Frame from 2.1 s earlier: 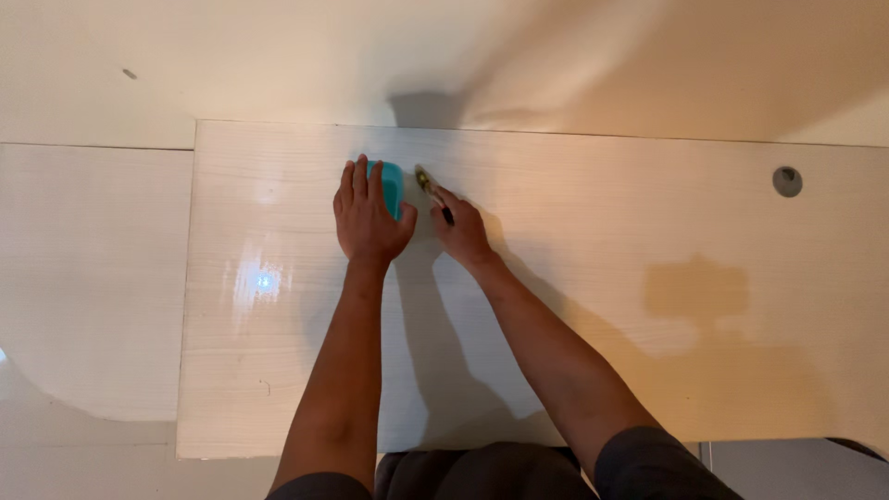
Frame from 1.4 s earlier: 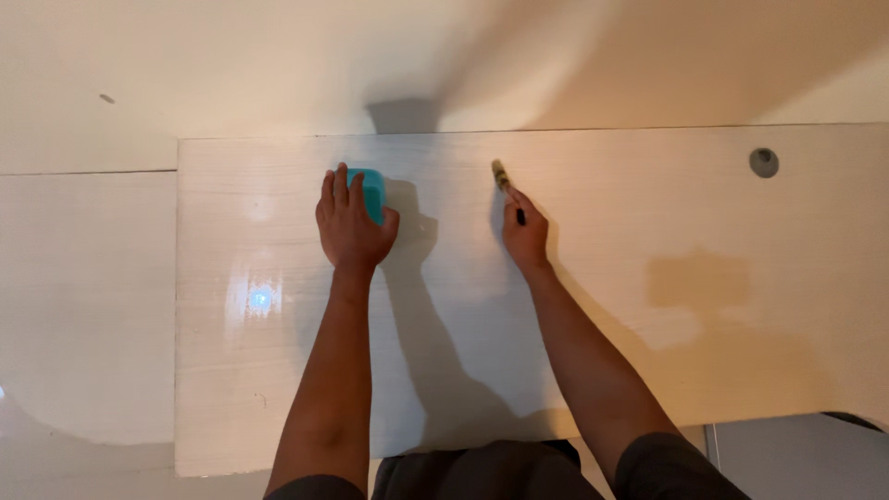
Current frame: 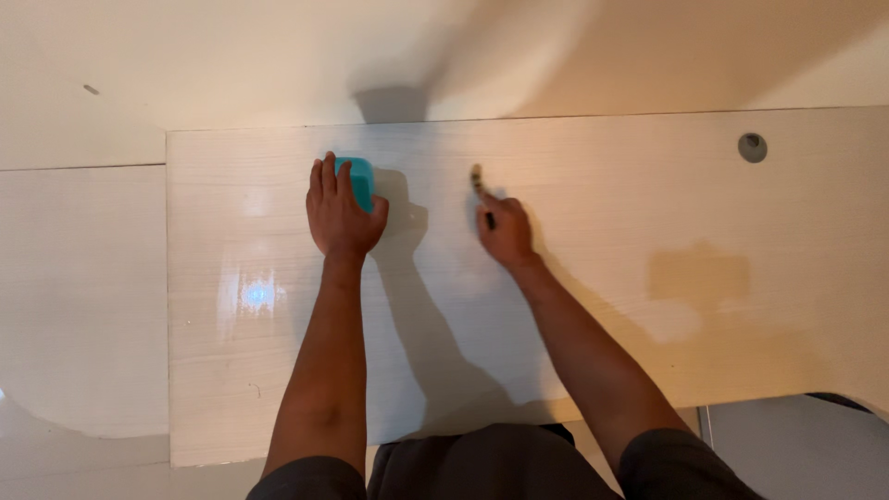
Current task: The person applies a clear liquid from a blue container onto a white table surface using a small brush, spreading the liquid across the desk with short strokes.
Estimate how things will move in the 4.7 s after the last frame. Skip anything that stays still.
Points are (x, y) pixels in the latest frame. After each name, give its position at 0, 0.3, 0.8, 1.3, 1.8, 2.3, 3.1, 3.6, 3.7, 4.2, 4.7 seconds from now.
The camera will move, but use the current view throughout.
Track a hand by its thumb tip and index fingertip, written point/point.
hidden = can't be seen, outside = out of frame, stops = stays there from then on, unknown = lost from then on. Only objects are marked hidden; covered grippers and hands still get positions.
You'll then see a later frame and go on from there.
small paintbrush: (483, 196) (423, 208) (451, 196) (567, 190) (613, 190) (537, 195) (427, 199) (491, 192) (507, 192) (585, 194) (590, 189)
right hand: (480, 208)/(480, 192) (421, 220)/(420, 206) (452, 210)/(451, 199) (566, 197)/(567, 188) (607, 198)/(613, 182) (534, 213)/(533, 192) (440, 196)/(429, 191) (500, 197)/(493, 192) (517, 198)/(510, 194) (591, 201)/(586, 195) (582, 208)/(586, 185)

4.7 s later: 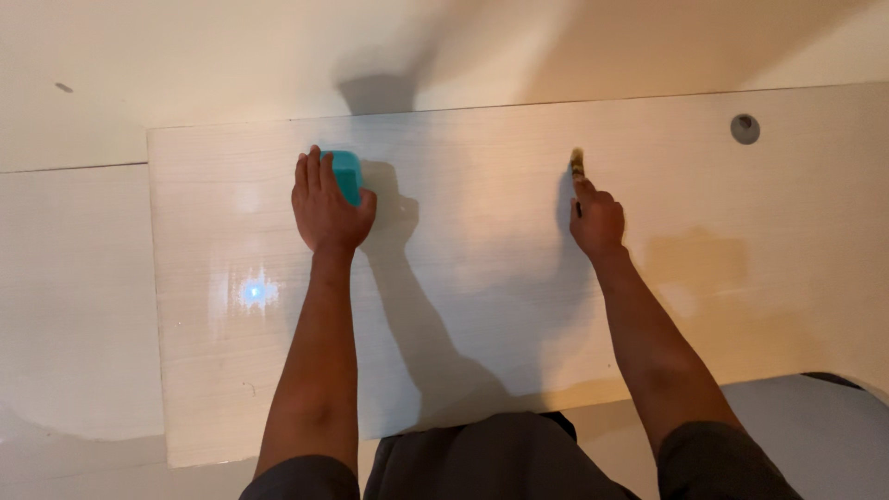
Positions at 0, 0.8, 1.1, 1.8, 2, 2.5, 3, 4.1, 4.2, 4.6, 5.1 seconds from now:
small paintbrush: (579, 181) (573, 174) (533, 204) (508, 204) (452, 211) (426, 212) (554, 200) (494, 205) (479, 208) (421, 210) (357, 171)
left hand: (360, 191)/(326, 155) (358, 191)/(325, 155) (356, 191)/(325, 155) (353, 194)/(323, 156) (354, 195)/(324, 156) (360, 206)/(301, 164) (360, 209)/(293, 198) (358, 209)/(300, 198) (360, 209)/(299, 199) (366, 213)/(303, 202) (371, 215)/(315, 187)
right hand: (572, 199)/(575, 176) (569, 190)/(570, 170) (530, 222)/(527, 199) (503, 220)/(506, 197) (446, 229)/(446, 208) (422, 223)/(421, 207) (554, 207)/(554, 196) (486, 215)/(491, 198) (469, 217)/(475, 201) (420, 214)/(419, 205) (351, 168)/(352, 165)

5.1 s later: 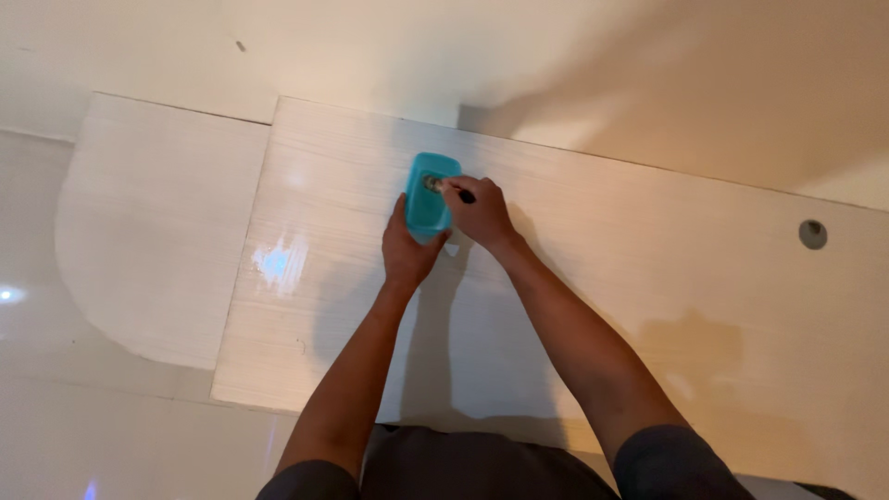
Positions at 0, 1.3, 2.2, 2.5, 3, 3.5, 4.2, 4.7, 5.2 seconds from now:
blue plastic container: (431, 194) (427, 191) (421, 193) (418, 194) (416, 196) (412, 194) stops
small paintbrush: (449, 189) (453, 201) (518, 225) (588, 237) (668, 253) (561, 245) (470, 245) (572, 258) (641, 274)
left hand: (450, 233)/(402, 193) (445, 229)/(396, 191) (446, 228)/(387, 196) (443, 225)/(385, 195) (440, 227)/(383, 196) (438, 226)/(380, 195) stops
right hand: (446, 186)/(444, 182) (466, 182)/(456, 198) (519, 230)/(519, 220) (590, 242)/(590, 235) (665, 254)/(670, 248) (559, 252)/(559, 243) (475, 248)/(472, 244) (578, 266)/(573, 257) (646, 280)/(641, 273)

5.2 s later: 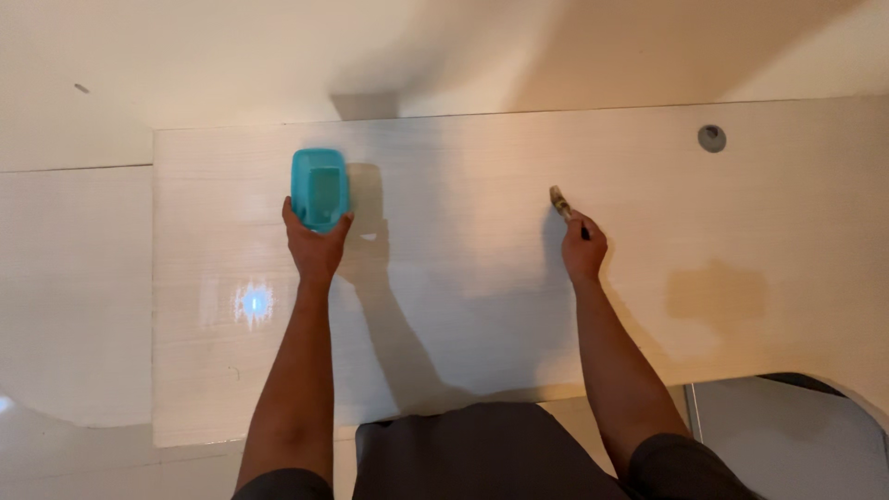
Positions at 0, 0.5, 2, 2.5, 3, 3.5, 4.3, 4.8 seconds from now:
blue plastic container: (320, 189) (322, 191) (318, 259) (309, 260) (305, 257) (314, 256) (320, 262) (320, 262)
small paintbrush: (571, 214) (566, 226) (481, 246) (559, 247) (568, 249) (453, 265) (415, 280) (508, 275)
left hand: (351, 214)/(288, 198) (354, 216)/(293, 200) (350, 281)/(291, 269) (340, 280)/(277, 268) (338, 278)/(273, 266) (349, 278)/(281, 266) (355, 281)/(302, 248) (352, 283)/(291, 251)
right hand: (576, 218)/(572, 213) (561, 231)/(561, 221) (482, 253)/(481, 244) (559, 254)/(561, 245) (561, 254)/(566, 240) (451, 275)/(448, 256) (415, 287)/(415, 274) (509, 283)/(509, 272)

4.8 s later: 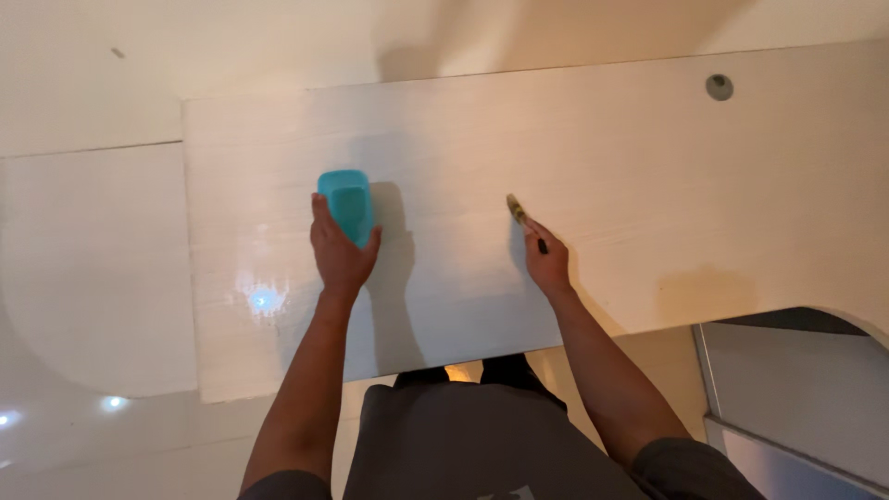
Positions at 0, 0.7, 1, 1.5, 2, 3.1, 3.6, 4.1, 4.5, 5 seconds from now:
small paintbrush: (528, 224) (613, 218) (557, 230) (455, 249) (437, 251) (611, 234) (555, 247) (459, 268) (428, 279) (488, 268)
right hand: (529, 231)/(528, 222) (611, 221)/(620, 210) (552, 240)/(556, 224) (451, 267)/(452, 245) (439, 251)/(433, 245) (615, 234)/(613, 229) (549, 260)/(552, 241) (456, 283)/(454, 267) (427, 285)/(421, 270) (493, 273)/(487, 262)

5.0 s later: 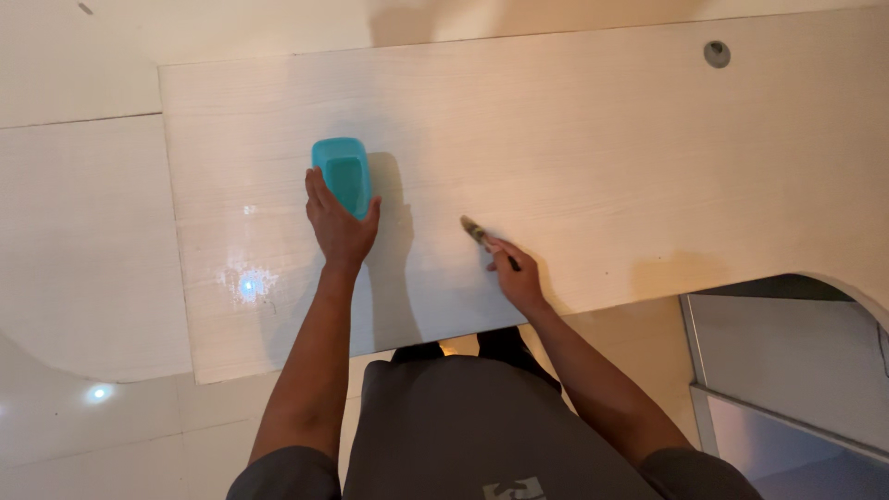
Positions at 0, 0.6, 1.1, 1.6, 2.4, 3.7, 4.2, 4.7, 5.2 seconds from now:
blue plastic container: (342, 178) (344, 177) (346, 179) (349, 179) (342, 185) (314, 186) stops
small paintbrush: (490, 243) (557, 229) (486, 234) (516, 225) (633, 215) (444, 218) (565, 201) (594, 193) (468, 197)
left hand: (377, 200)/(314, 168) (379, 201)/(317, 168) (382, 202)/(319, 169) (384, 203)/(323, 171) (372, 208)/(310, 176) (345, 209)/(277, 177) stops
right hand: (495, 248)/(489, 237) (555, 232)/(557, 227) (480, 233)/(479, 227) (511, 224)/(512, 221) (626, 210)/(629, 210) (438, 217)/(442, 217) (561, 199)/(563, 199) (588, 191)/(591, 188) (459, 198)/(462, 194)

